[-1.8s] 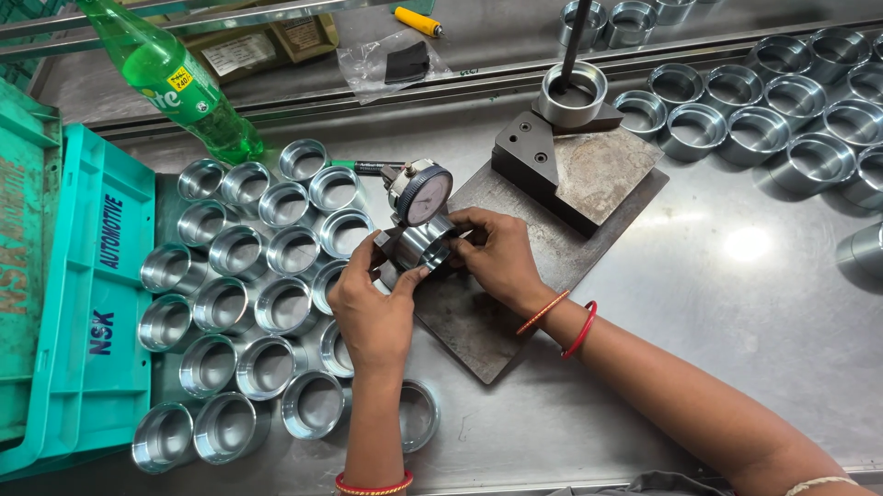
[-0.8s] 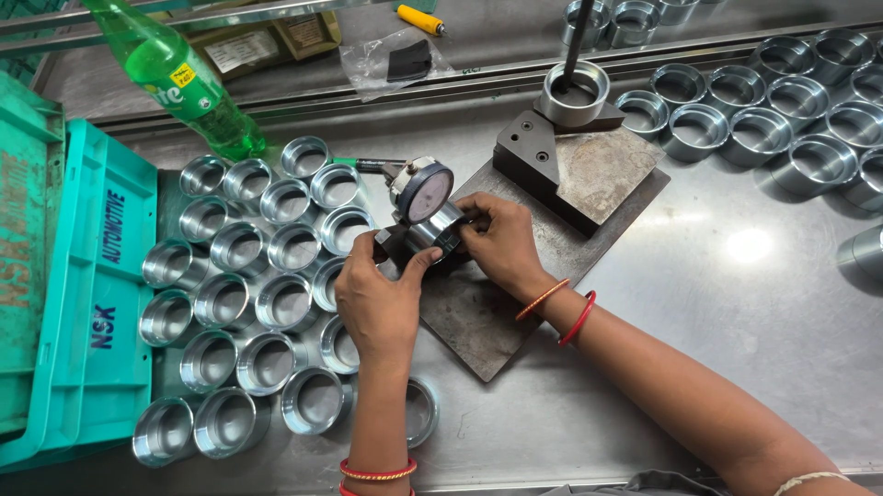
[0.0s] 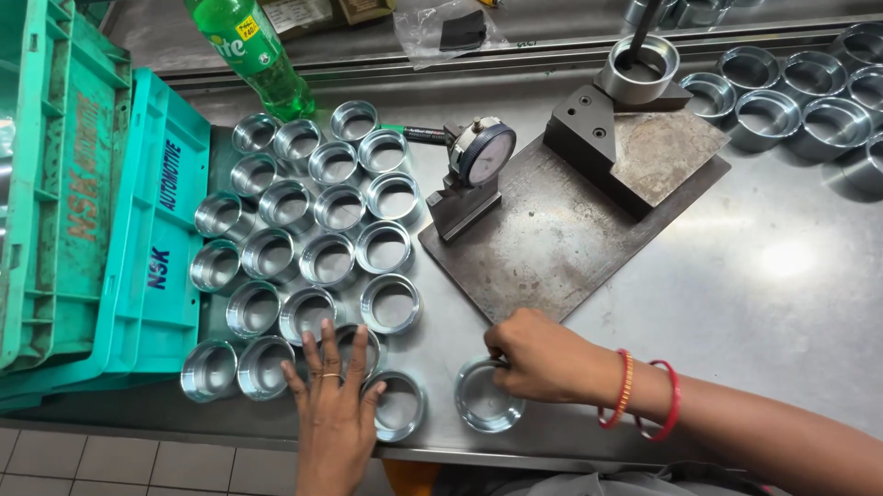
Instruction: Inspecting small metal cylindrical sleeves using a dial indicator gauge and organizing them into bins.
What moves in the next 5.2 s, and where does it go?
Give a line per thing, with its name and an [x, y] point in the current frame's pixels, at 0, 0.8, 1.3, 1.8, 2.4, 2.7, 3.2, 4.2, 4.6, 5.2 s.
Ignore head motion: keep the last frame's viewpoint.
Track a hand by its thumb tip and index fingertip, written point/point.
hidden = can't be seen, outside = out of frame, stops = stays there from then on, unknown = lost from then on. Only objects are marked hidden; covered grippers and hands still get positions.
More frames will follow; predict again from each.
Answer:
shiny steel sleeve: [490, 395] [486, 360] stops
shiny steel sleeve: [869, 168] [869, 168] [869, 168] [869, 168] [869, 168] [869, 168] [869, 168] outside [745, 280] [487, 251]
shiny steel sleeve: [763, 120] hidden hidden [790, 112] [782, 154] [786, 166] [762, 218] [750, 255] stops
shiny steel sleeve: [811, 77] [811, 77] [811, 77] [811, 77] [874, 164] [877, 193] [870, 273] [821, 337] stops
shiny steel sleeve: [748, 70] [748, 70] [748, 70] [748, 70] [828, 112] [849, 133] [851, 211] [838, 265] stops
shiny steel sleeve: [706, 98] [706, 98] [706, 98] [706, 98] [706, 98] [769, 120] [783, 168] [801, 204] stops
shiny steel sleeve: [832, 130] [832, 130] [832, 130] [832, 130] outside outside stops
left hand: [382, 383]/[367, 329] [374, 369]/[357, 332] [370, 350]/[368, 335] [379, 351]/[376, 336] [411, 362]/[398, 331] [416, 365]/[406, 328] [437, 367]/[425, 325] [525, 345]/[518, 302] [551, 317]/[541, 277] [494, 287]/[476, 256]
right hand: [505, 374]/[515, 363] [728, 108]/[740, 70] [728, 137]/[727, 111] [733, 150]/[737, 126] [737, 156]/[762, 129] [736, 172]/[776, 138] [694, 255]/[774, 190] outside [775, 332]/[767, 302] [530, 245]/[515, 218]

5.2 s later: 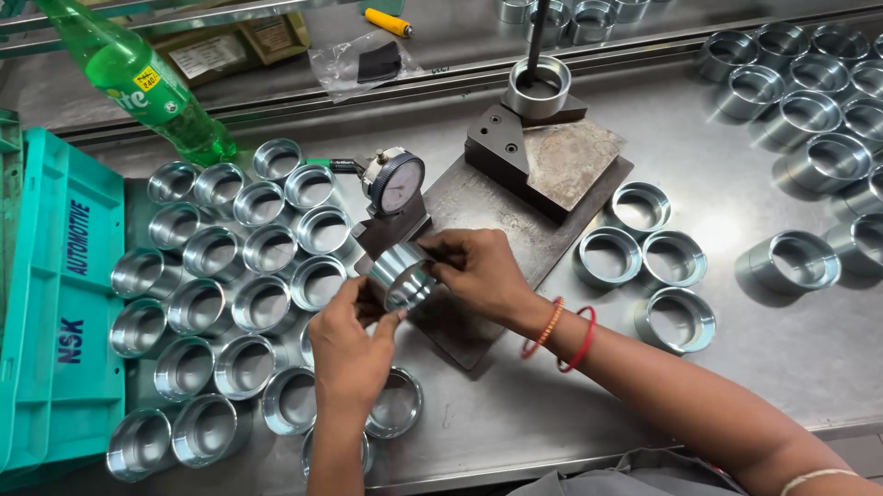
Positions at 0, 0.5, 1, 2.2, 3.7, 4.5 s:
shiny steel sleeve: [404, 277] [386, 251] [398, 242] [408, 236] [421, 232] [182, 367]
left hand: [401, 313]/[381, 285] [385, 286]/[360, 260] [397, 276]/[353, 230] [415, 258]/[372, 238] [412, 251]/[348, 229] [223, 434]/[172, 410]
right hand: [434, 267]/[418, 244] [416, 247]/[415, 239] [425, 242]/[424, 239] [428, 240]/[428, 240] [442, 226]/[435, 214] [226, 342]/[244, 350]

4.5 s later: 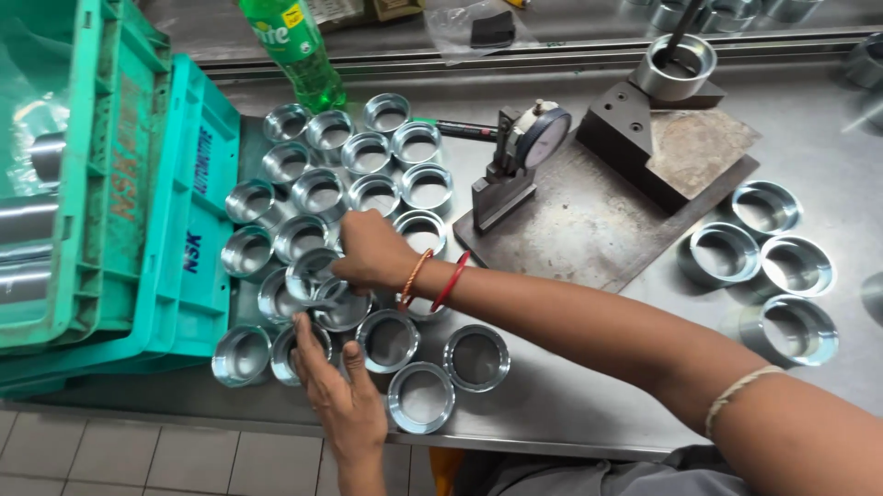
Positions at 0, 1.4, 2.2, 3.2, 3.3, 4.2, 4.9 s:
shiny steel sleeve: [722, 254] [527, 256] [503, 213] [524, 203] [524, 203] [535, 197] [478, 298]
left hand: [351, 343]/[298, 316] [543, 285]/[528, 245] [513, 241]/[481, 190] [542, 218]/[491, 177] [543, 218]/[490, 178] [548, 211]/[498, 192] [464, 344]/[393, 309]
right hand: [345, 265]/[359, 276] [568, 264]/[543, 222] [539, 207]/[538, 200] [547, 204]/[545, 198] [547, 204]/[545, 198] [547, 201]/[545, 191] [493, 276]/[498, 273]

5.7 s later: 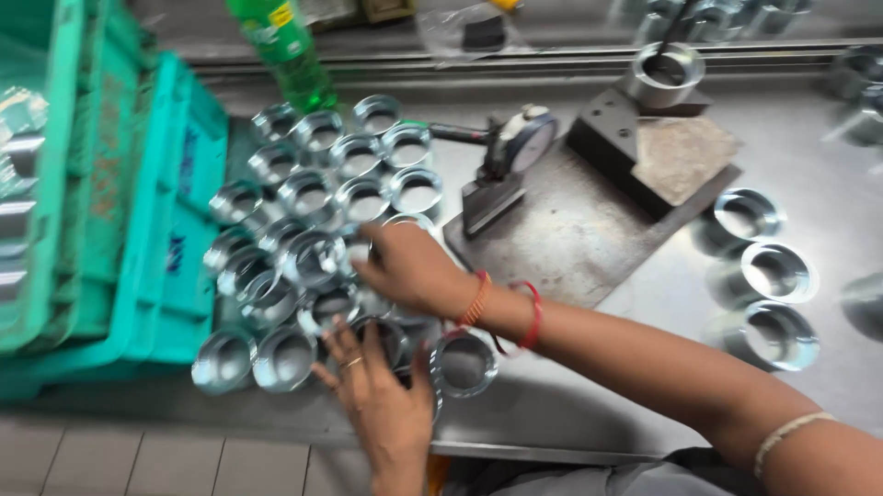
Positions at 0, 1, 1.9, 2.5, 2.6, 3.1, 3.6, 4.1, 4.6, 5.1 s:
shiny steel sleeve: [315, 259] [338, 258] stops
shiny steel sleeve: [777, 336] [628, 302] [487, 219] [507, 212] [509, 211] [519, 207] [526, 204] [528, 202] [536, 199] [540, 224]
left hand: [425, 344]/[368, 323] [563, 329]/[570, 271] [479, 253]/[457, 210] [502, 238]/[468, 190] [506, 235]/[472, 192] [519, 225]/[481, 201] [522, 222]/[485, 207] [525, 220]/[482, 209] [530, 215]/[483, 213] [416, 246]/[350, 215]
right hand: [354, 266]/[359, 245] [637, 329]/[616, 303] [509, 220]/[504, 204] [519, 211]/[517, 194] [521, 210]/[519, 192] [525, 208]/[523, 195] [528, 207]/[522, 195] [529, 208]/[523, 195] [533, 205]/[528, 186] [550, 213]/[544, 203]

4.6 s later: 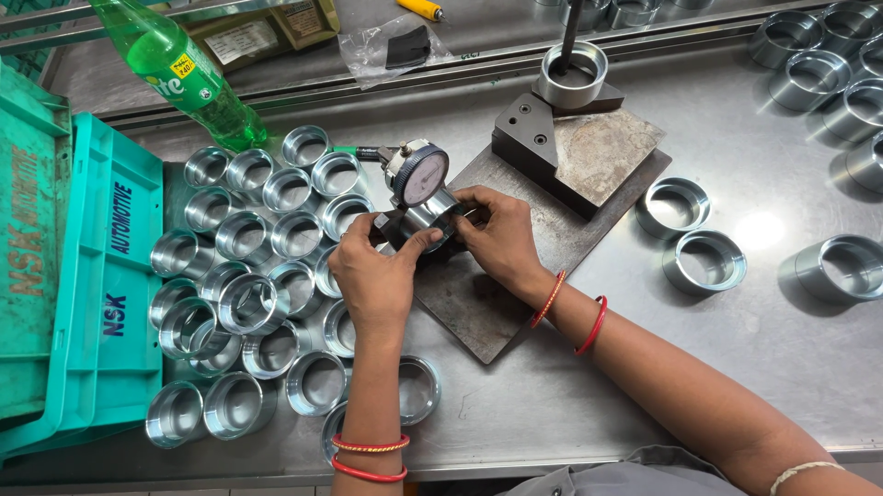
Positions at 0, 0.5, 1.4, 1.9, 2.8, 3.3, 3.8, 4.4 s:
shiny steel sleeve: [189, 328] [189, 328] [163, 315] [179, 311] stops
shiny steel sleeve: [433, 219] [450, 239] [245, 318] stops
shiny steel sleeve: [706, 262] [706, 262] [706, 262] [705, 255] [429, 263] [412, 245] [425, 236] [432, 232]
left hand: [442, 231]/[399, 233] [338, 273]/[269, 251] [226, 290]/[198, 273] [313, 295]/[291, 273] [421, 294]/[402, 260] [409, 276]/[386, 252] [427, 262]/[376, 220] [434, 253]/[391, 226]
right hand: [458, 215]/[451, 197] [476, 222]/[470, 212] [279, 300]/[283, 285] [677, 284]/[688, 252] [455, 275]/[436, 238] [444, 240]/[435, 231] [450, 233]/[445, 229] [453, 230]/[449, 225]

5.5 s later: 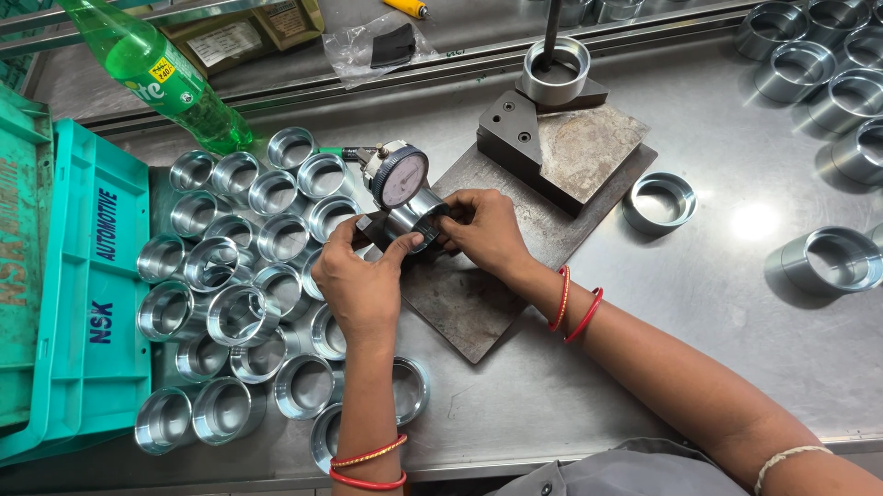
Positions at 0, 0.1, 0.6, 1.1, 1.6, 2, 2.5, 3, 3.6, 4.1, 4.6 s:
shiny steel sleeve: [419, 219] [419, 218] [430, 252] [273, 393] [237, 346] [236, 347] [243, 343] stops
shiny steel sleeve: [661, 203] [661, 203] [661, 203] [661, 203] [661, 203] [661, 203] [661, 203] [631, 254] [453, 279] [400, 246] [407, 237]
left hand: [422, 236]/[378, 227] [424, 235]/[376, 225] [391, 285]/[326, 267] [320, 410]/[272, 383] [281, 357]/[228, 341] [279, 366]/[218, 338] [278, 364]/[201, 323] [452, 309]/[437, 281] [447, 311]/[429, 283] [395, 278]/[368, 247] [409, 264]/[362, 227]
right hand: [441, 220]/[436, 216] [441, 215]/[436, 206] [449, 237]/[455, 239] [306, 364]/[327, 356] [319, 346]/[327, 331] [432, 336]/[432, 332] [583, 269]/[578, 257] [634, 283]/[631, 264] [480, 278]/[463, 248] [434, 238]/[429, 226] [435, 230]/[434, 226]

